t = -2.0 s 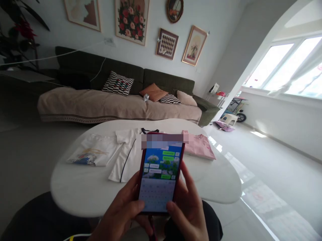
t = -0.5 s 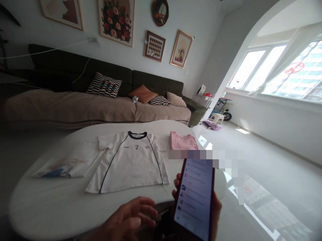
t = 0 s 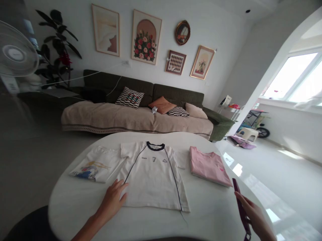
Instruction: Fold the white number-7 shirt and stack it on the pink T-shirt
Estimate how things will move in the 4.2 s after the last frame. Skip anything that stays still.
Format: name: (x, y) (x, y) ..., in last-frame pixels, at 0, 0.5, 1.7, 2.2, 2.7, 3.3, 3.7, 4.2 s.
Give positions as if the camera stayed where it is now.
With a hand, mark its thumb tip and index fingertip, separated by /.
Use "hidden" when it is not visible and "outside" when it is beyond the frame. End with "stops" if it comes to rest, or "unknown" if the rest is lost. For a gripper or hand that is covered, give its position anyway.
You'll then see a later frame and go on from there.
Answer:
smartphone in maroon case: (241, 204) (224, 190) (227, 202) stops
white number-7 shirt: (153, 176) (153, 176) (155, 156) (178, 160) (143, 181) stops
left hand: (124, 193)/(129, 185) (117, 189)/(119, 180) (102, 145)/(105, 142) (150, 198)/(154, 189) (145, 216)/(150, 215) (138, 188)/(141, 179) (154, 173)/(153, 167) (147, 158)/(145, 151)
right hand: (235, 192)/(235, 197) (219, 192)/(225, 189) unknown

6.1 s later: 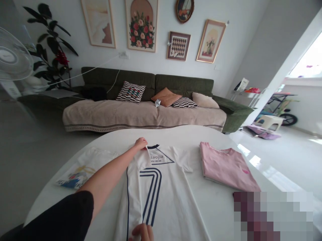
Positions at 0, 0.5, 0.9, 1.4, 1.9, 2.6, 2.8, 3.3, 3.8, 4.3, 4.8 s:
white number-7 shirt: (157, 192) (154, 192) (155, 192) (153, 183) (161, 163) (158, 182) (160, 185) stops
left hand: (150, 142)/(148, 142) (140, 153)/(140, 147) (142, 166)/(141, 157) (141, 165)/(140, 156) (138, 165)/(135, 155) (140, 166)/(139, 154) (139, 166)/(141, 154) stops

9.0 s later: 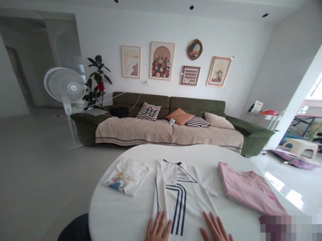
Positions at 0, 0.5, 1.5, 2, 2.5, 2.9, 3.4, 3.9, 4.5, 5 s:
white number-7 shirt: (182, 200) (182, 200) (183, 206) (182, 207) (183, 207) (183, 211) (182, 209) (180, 208) (173, 209) (171, 208)
left hand: (174, 240)/(172, 221) (171, 240)/(172, 221) (154, 226)/(155, 222) (159, 239)/(160, 238) (169, 187)/(168, 178) (173, 190)/(173, 180) (173, 190)/(173, 179) (173, 190)/(173, 179) (170, 191)/(171, 178) (172, 189)/(169, 187)

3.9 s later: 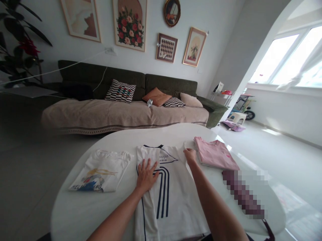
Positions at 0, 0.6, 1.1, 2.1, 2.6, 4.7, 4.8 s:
white number-7 shirt: (167, 185) (160, 189) (158, 188) (158, 186) (158, 188) (166, 200) (165, 192)
left hand: (158, 172)/(157, 162) (155, 173)/(155, 162) (158, 172)/(154, 169) (158, 172)/(154, 164) (154, 171)/(151, 161) (143, 223)/(152, 215) (147, 191)/(152, 191)
right hand: (184, 148)/(185, 148) (155, 159)/(153, 160) (156, 154)/(158, 153) (165, 154)/(164, 149) (163, 168)/(166, 159) (202, 209)/(192, 202) (193, 183)/(187, 180)

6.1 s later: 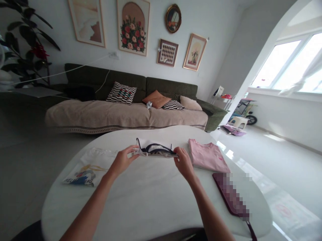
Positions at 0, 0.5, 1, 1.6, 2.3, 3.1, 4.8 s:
white number-7 shirt: (155, 150) (157, 174) (165, 193) (168, 194) (217, 153) (212, 153) (211, 157)
white T-shirt with cartoon print: (91, 168) (91, 168) (91, 168) (91, 168) (91, 168) hidden (153, 205)
left hand: (139, 156)/(139, 151) (143, 164)/(146, 161) (178, 224)/(184, 217) (149, 185)/(147, 178) (202, 147)/(198, 140) unknown
right hand: (177, 159)/(173, 155) (135, 191)/(135, 181) (184, 182)/(180, 180) (188, 200)/(189, 194) (231, 156)/(229, 153) (195, 162)/(194, 158) (178, 206)/(171, 197)

